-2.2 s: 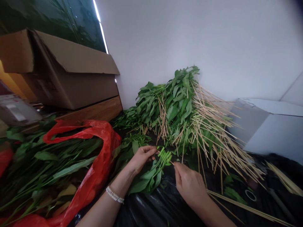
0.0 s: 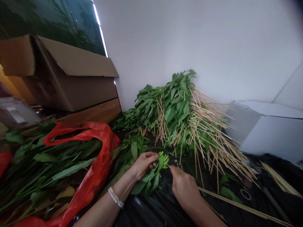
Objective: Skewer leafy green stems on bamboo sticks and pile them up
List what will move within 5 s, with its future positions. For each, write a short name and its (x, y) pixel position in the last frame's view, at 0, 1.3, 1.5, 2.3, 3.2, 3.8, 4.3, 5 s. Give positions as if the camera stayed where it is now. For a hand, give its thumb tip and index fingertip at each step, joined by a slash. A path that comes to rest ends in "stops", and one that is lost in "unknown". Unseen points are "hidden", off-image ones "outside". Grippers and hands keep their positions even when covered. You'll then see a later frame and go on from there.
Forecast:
left hand: (160, 155)/(158, 158) (156, 146)/(157, 142) (155, 149)/(156, 144) (155, 150)/(155, 147) (155, 151)/(154, 148) (157, 157)/(158, 149) (155, 151)/(154, 149) (155, 151)/(155, 149)
right hand: (178, 176)/(169, 168) (177, 170)/(170, 164) stops

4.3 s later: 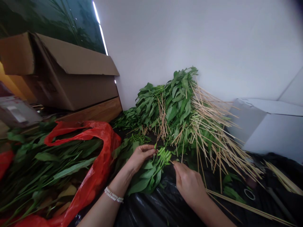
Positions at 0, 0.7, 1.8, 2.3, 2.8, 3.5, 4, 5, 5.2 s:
bamboo skewer loaded with green stems: (167, 160) (167, 160) (166, 161) (166, 161) (166, 160) (163, 136) (168, 126) (162, 89) hidden
leafy green stem: (150, 158) (150, 160) (151, 161) (151, 161) (151, 161) (147, 140) (149, 126) hidden hidden
left hand: (156, 150)/(155, 148) (157, 150)/(157, 148) (158, 153)/(157, 150) (157, 153)/(156, 152) (158, 152)/(160, 151) (157, 153)/(157, 148) (163, 165)/(165, 160) (162, 168)/(165, 162) (162, 169)/(165, 163)
right hand: (179, 169)/(172, 163) (179, 168)/(172, 163) (178, 170)/(171, 164) (178, 171)/(171, 164) (177, 170)/(169, 164) (186, 159)/(183, 154) (192, 149)/(187, 143) (156, 100)/(159, 96) unknown

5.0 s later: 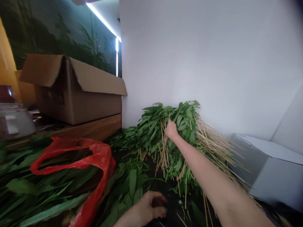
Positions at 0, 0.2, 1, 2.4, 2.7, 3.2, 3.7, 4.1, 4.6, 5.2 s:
handful of loose leafy green stems: (128, 186) (128, 186) (128, 186) (128, 186) (128, 186) (128, 186) (133, 180) (138, 178) (147, 194) (144, 190)
left hand: (166, 215)/(169, 206) (166, 218)/(169, 207) (172, 216)/(172, 208) (166, 203)/(166, 203) (165, 209)/(166, 209) outside (145, 182)/(140, 164) (133, 181)/(142, 161) (158, 185)/(158, 185) (149, 179)/(153, 174)

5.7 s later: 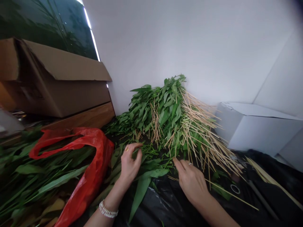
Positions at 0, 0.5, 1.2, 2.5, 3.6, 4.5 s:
thin bamboo skewer: (206, 180) (205, 183) (203, 181) (205, 182) (199, 179) (193, 180)
handful of loose leafy green stems: (137, 164) (127, 163) stops
green stem with short leaves: hidden hidden (159, 178) (160, 177) (159, 173) (154, 173)
left hand: (141, 150)/(144, 148) (163, 167)/(167, 161) (160, 161)/(162, 158) (169, 176)/(170, 173) (168, 171)/(167, 167) (160, 162)/(162, 159)
right hand: (184, 169)/(174, 159) (184, 169)/(174, 158) (179, 166)/(174, 158) (181, 168)/(175, 162) (176, 170)/(170, 161) (178, 173)/(169, 161)

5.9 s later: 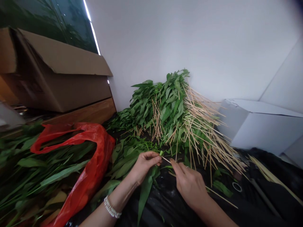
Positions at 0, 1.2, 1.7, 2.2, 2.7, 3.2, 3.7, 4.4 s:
thin bamboo skewer: (192, 178) (187, 173) (188, 173) (189, 174) (189, 174) (189, 175) (189, 176) (189, 180)
green stem with short leaves: (154, 169) (161, 167) (162, 169) (161, 170) (162, 170) (163, 170) (163, 172) (162, 173)
left hand: (162, 158)/(162, 159) (168, 169)/(173, 164) (161, 157)/(161, 155) (158, 154)/(160, 150) (159, 155)/(158, 151) (159, 155)/(157, 151) (158, 154)/(159, 154) (160, 156)/(159, 157)

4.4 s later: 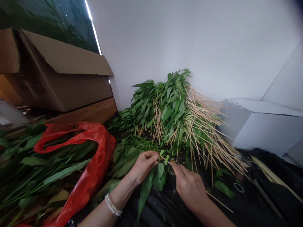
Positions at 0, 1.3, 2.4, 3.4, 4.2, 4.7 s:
thin bamboo skewer: (190, 180) (186, 178) (187, 174) stops
left hand: (161, 156)/(160, 156) (165, 158)/(165, 160) (151, 151)/(152, 148) (151, 149)/(153, 144) (157, 154)/(159, 150) (155, 151)/(160, 149)

